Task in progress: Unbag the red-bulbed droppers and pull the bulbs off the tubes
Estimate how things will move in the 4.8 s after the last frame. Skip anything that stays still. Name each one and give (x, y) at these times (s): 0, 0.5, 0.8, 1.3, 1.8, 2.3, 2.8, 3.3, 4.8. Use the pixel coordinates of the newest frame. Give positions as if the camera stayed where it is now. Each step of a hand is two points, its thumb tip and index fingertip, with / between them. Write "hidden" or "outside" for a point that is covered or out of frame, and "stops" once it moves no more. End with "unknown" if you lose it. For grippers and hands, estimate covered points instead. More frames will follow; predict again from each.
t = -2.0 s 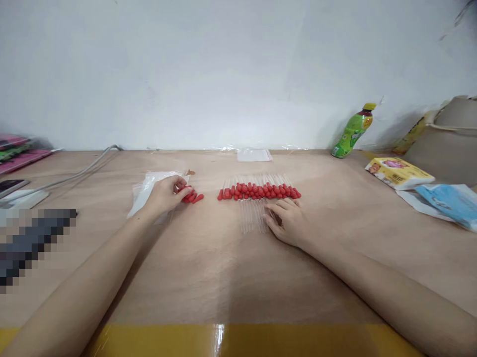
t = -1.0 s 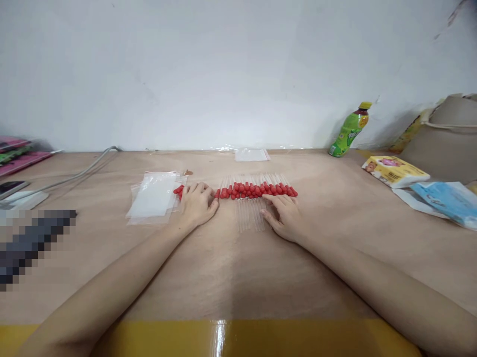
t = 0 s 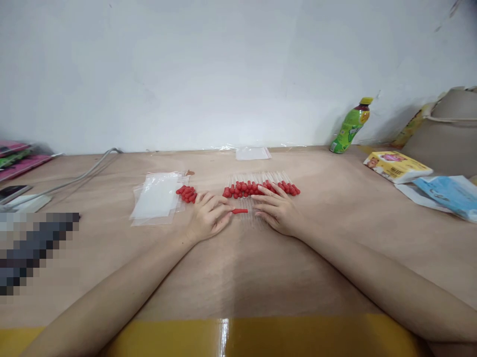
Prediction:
red rubber dropper bulb: (238, 211) (239, 214) (241, 217) (240, 218) (224, 211) (192, 180) (176, 183) (174, 188) (175, 191)
clear dropper tube: (256, 210) (254, 214) (254, 217) (256, 218) (268, 208) (271, 201) (266, 210) hidden hidden
red rubber dropper bulb: hidden hidden hidden hidden hidden (224, 195) (224, 195) (224, 195) (236, 213)
left hand: (229, 213)/(234, 210) (244, 219)/(245, 214) (244, 219)/(247, 216) (243, 220)/(249, 217) (229, 214)/(232, 215) (193, 184)/(197, 174) (186, 185)/(181, 185) (179, 178)/(178, 183) (230, 215)/(233, 213)
right hand: (258, 213)/(252, 209) (252, 218)/(245, 212) (252, 218)/(245, 215) (256, 221)/(248, 219) (272, 212)/(264, 209) (275, 205)/(270, 202) (260, 216)/(261, 208) (258, 221)/(259, 207) (261, 220)/(255, 204)

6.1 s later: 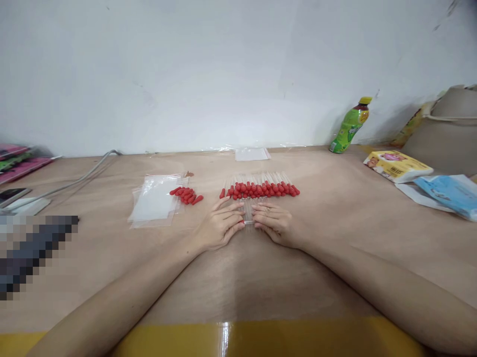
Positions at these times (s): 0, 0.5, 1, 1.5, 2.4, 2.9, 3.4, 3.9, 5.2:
red rubber dropper bulb: (240, 222) (240, 224) (218, 200) (174, 178) hidden hidden hidden hidden hidden
clear dropper tube: (256, 223) (256, 224) (274, 200) (274, 209) hidden hidden hidden hidden hidden
red rubber dropper bulb: (222, 193) (222, 193) (222, 193) (222, 193) (222, 193) (219, 192) (241, 217) (242, 220) (241, 227)
clear dropper tube: hidden hidden hidden hidden (225, 182) (229, 182) (259, 216) (256, 219) (257, 227)
left hand: (243, 224)/(246, 222) (240, 225)/(245, 224) (216, 204)/(221, 198) (176, 182)/(170, 176) (222, 202)/(216, 198) (216, 198)/(214, 195) (236, 220)/(238, 217) (247, 223)/(251, 217) (243, 231)/(247, 228)
right hand: (258, 225)/(252, 223) (262, 226)/(253, 223) (278, 205)/(272, 198) (280, 210)/(272, 205) (276, 205)/(271, 203) (277, 204)/(273, 195) (264, 221)/(256, 208) (258, 224)/(251, 216) (262, 230)/(254, 226)

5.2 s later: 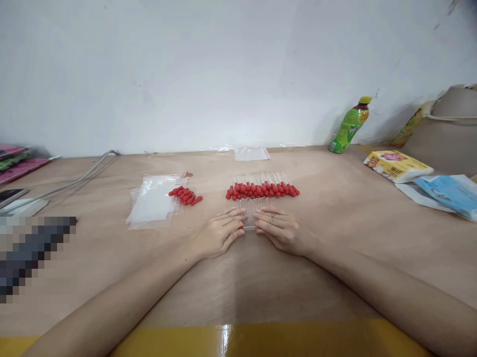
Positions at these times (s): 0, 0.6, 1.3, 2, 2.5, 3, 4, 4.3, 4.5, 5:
red rubber dropper bulb: (240, 228) (224, 222) (174, 178) (179, 188) hidden hidden hidden hidden hidden hidden
clear dropper tube: (256, 228) (275, 214) (272, 205) (270, 213) hidden hidden hidden hidden hidden hidden
red rubber dropper bulb: hidden (228, 194) (228, 194) (228, 194) (229, 192) (228, 194) (240, 225) (241, 227) stops
clear dropper tube: hidden hidden hidden hidden hidden (233, 183) (257, 223) (257, 225) (257, 228) (257, 229)
left hand: (242, 232)/(247, 228) (225, 221)/(231, 216) (178, 182)/(173, 177) (189, 185)/(187, 186) (232, 194)/(229, 192) (225, 187)/(226, 190) (231, 226)/(238, 223) (245, 230)/(251, 218) (245, 228)/(250, 220) (246, 232)/(250, 229)
right hand: (262, 231)/(253, 227) (277, 217)/(270, 211) (276, 210)/(268, 204) (264, 218)/(263, 208) (268, 214)/(267, 208) (270, 213)/(267, 207) (263, 223)/(258, 220) (262, 226)/(257, 225) (258, 231)/(250, 222) (258, 234)/(246, 226)

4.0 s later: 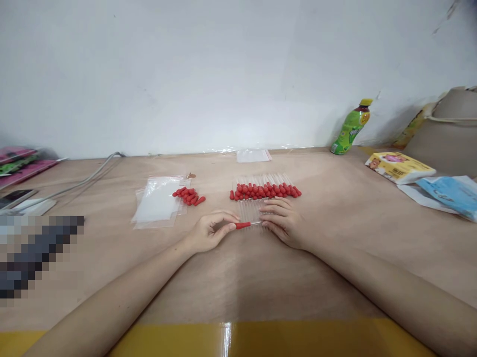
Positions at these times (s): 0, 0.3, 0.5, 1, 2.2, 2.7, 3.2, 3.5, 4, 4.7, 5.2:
red rubber dropper bulb: (242, 225) (243, 227) (244, 229) (246, 230) (178, 180) (180, 188) hidden hidden hidden hidden hidden
clear dropper tube: (259, 223) (259, 225) (259, 228) (260, 229) (272, 211) (270, 215) hidden hidden hidden hidden hidden
red rubber dropper bulb: (232, 195) (232, 195) (232, 195) (232, 195) (232, 195) (232, 195) (230, 195) (229, 196) (225, 194) (212, 199) (239, 223)
clear dropper tube: hidden hidden hidden hidden hidden hidden hidden (231, 184) (232, 185) (221, 189) (256, 217)
red rubber dropper bulb: hidden hidden hidden hidden hidden hidden hidden hidden hidden (259, 219) (218, 274)
clear dropper tube: hidden hidden hidden hidden hidden hidden hidden hidden hidden (237, 224) (229, 249)
left hand: (234, 226)/(240, 223) (248, 230)/(253, 218) (247, 228)/(253, 221) (249, 232)/(252, 229) (181, 182)/(175, 180) (182, 181)/(180, 183) (232, 194)/(226, 196) (228, 193)/(224, 199) (224, 193)/(221, 196) (211, 201)/(209, 205) (237, 227)/(236, 231)
right hand: (266, 223)/(260, 220) (264, 226)/(260, 226) (260, 231)/(252, 222) (261, 234)/(248, 226) (272, 214)/(268, 208) (267, 227)/(266, 211) (272, 219)/(270, 206) (275, 211)/(273, 204) (276, 212)/(273, 206) (273, 219)/(268, 204) (261, 300)/(241, 273)

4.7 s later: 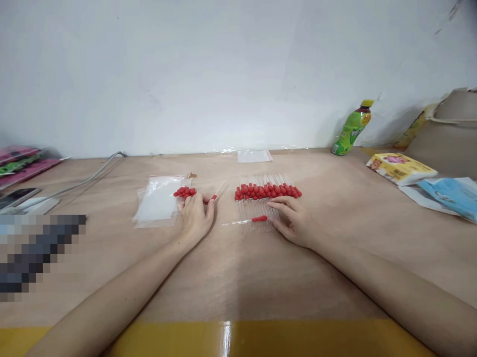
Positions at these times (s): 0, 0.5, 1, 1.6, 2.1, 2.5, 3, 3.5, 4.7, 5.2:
red rubber dropper bulb: (213, 198) (240, 223) (241, 220) (244, 224) (244, 227) (221, 213) (197, 190) (199, 198) hidden hidden
clear dropper tube: (222, 188) (256, 217) (259, 221) (259, 225) (259, 227) (283, 213) (284, 204) (281, 213) hidden hidden
red rubber dropper bulb: (259, 219) (219, 273) (219, 273) (219, 273) (219, 273) (219, 273) (219, 273) (219, 273) (241, 223) (245, 227)
clear dropper tube: (238, 223) (229, 248) (229, 248) (229, 248) (229, 248) (229, 248) (229, 248) (229, 248) (258, 222) (260, 226)
left hand: (212, 201)/(209, 204) (238, 227)/(237, 230) (239, 225)/(241, 219) (249, 229)/(251, 223) (246, 229)/(249, 227) (226, 214)/(229, 213) (199, 193)/(198, 185) (209, 194)/(203, 194) (247, 226)/(249, 223) (248, 231)/(253, 223)
right hand: (274, 219)/(268, 204) (260, 299)/(241, 272) (267, 225)/(263, 220) (260, 228)/(252, 224) (262, 230)/(254, 226) (282, 215)/(273, 209) (289, 208)/(285, 208) (282, 214)/(280, 211) (263, 227)/(256, 212) (262, 228)/(254, 223)

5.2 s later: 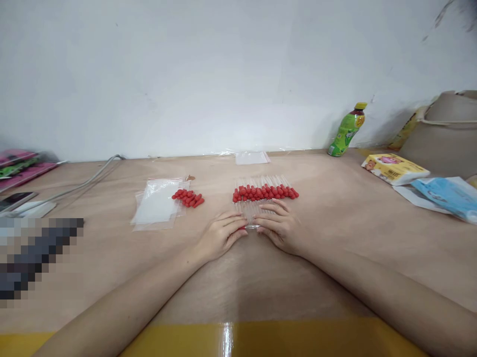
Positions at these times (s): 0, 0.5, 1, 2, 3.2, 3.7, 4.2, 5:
red rubber dropper bulb: (242, 228) (245, 231) (243, 234) (203, 197) hidden hidden (215, 194) (215, 194)
clear dropper tube: (256, 227) (258, 231) (258, 233) (285, 203) hidden hidden hidden hidden
clear dropper with red bulb: hidden hidden hidden (234, 196) (233, 193) (229, 189) (235, 216) (248, 232)
left hand: (246, 232)/(250, 224) (245, 234)/(249, 231) (245, 236)/(249, 234) (209, 198)/(208, 197) (237, 194)/(234, 194) (229, 193)/(228, 192) (223, 223)/(227, 218) (244, 237)/(249, 230)
right hand: (259, 229)/(251, 224) (258, 233)/(252, 233) (263, 236)/(256, 232) (291, 210)/(286, 203) (285, 205)/(282, 199) (285, 204)/(283, 200) (275, 220)/(273, 196) (258, 234)/(250, 228)

